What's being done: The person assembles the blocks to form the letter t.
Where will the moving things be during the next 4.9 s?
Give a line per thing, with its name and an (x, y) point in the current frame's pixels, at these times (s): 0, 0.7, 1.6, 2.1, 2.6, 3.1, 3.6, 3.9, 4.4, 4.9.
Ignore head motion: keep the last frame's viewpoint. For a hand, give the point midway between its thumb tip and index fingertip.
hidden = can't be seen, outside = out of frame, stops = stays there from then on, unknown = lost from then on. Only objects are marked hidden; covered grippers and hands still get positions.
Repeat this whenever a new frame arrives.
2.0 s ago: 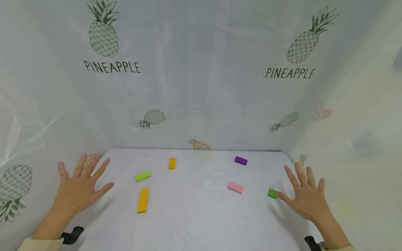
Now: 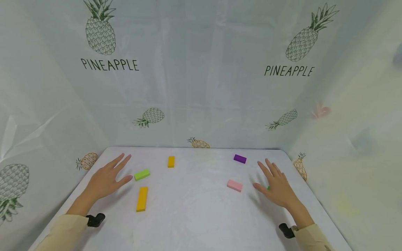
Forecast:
left hand: (128, 169) (136, 169) (141, 174) (141, 177) stops
right hand: (259, 175) (255, 175) (243, 178) (240, 178) (238, 180) (237, 183) (236, 187) stops

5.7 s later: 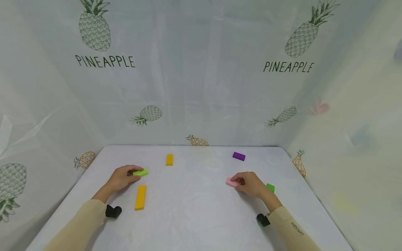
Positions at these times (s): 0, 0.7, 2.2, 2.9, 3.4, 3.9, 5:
light green rectangular block: (141, 173) (148, 171) (174, 174) (188, 178) (193, 181) (194, 181) (196, 182)
left hand: (139, 176) (148, 174) (174, 178) (189, 182) (194, 184) (196, 184) (197, 186)

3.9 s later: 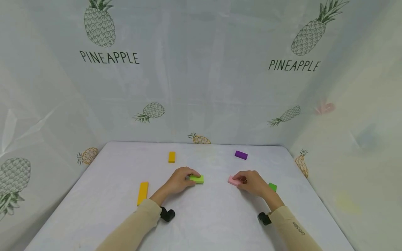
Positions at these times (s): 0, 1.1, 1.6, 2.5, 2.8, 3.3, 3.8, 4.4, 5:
pink rectangular block: (235, 181) (235, 182) (235, 182) (235, 181) (235, 181) (229, 181) (223, 181) (215, 181) (213, 181)
right hand: (237, 185) (237, 185) (237, 185) (237, 185) (237, 184) (232, 184) (225, 183) (217, 183) (215, 183)

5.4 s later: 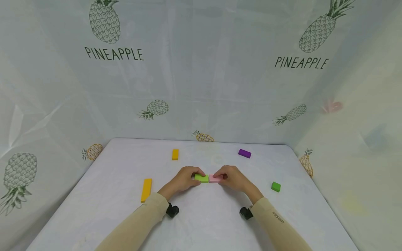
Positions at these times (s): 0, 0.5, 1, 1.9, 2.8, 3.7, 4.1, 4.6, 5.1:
left hand: (204, 182) (203, 182) (203, 182) (204, 181) (204, 183) (202, 178) (198, 169) (190, 161) (185, 157)

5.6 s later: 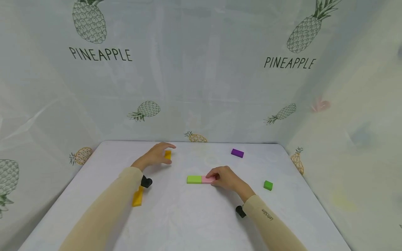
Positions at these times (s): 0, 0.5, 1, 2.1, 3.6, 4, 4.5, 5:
short yellow block: (168, 155) (168, 155) (168, 156) (168, 157) (170, 158) (173, 159) (177, 160) (182, 162)
left hand: (173, 156) (170, 157) (170, 158) (168, 160) (171, 161) (173, 161) (177, 163) (182, 164)

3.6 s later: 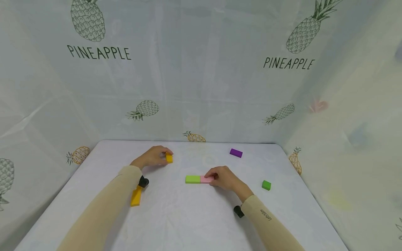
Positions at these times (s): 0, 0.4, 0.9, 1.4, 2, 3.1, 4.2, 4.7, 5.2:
short yellow block: (169, 158) (172, 159) (176, 160) (181, 162) (185, 164) (192, 167) (197, 169) (198, 169) (200, 169)
left hand: (169, 160) (172, 161) (176, 162) (180, 164) (186, 166) (193, 169) (199, 171) stops

